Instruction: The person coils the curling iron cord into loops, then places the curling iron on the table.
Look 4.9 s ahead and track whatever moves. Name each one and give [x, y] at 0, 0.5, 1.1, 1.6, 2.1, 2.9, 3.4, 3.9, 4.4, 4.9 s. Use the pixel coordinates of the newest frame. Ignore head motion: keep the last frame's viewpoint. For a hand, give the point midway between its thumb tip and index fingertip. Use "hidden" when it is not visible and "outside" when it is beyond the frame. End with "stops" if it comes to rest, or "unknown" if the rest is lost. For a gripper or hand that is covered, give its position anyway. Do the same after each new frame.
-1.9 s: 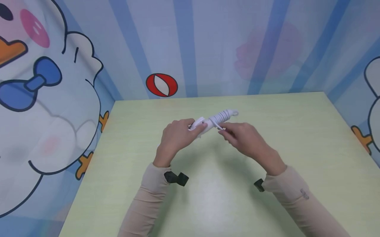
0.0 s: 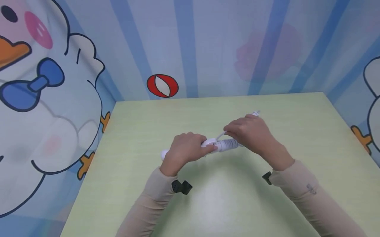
white curling iron with cord: [210, 147] [204, 131] [209, 131] [215, 143] [216, 155] [220, 164] [220, 164] [220, 161] stops
left hand: [208, 147] [201, 132] [205, 131] [208, 140] [208, 153] [215, 161] [215, 161] [215, 159] stops
right hand: [222, 132] [220, 134] [216, 141] [217, 143] [219, 145] [221, 147] [220, 148] [222, 145] stops

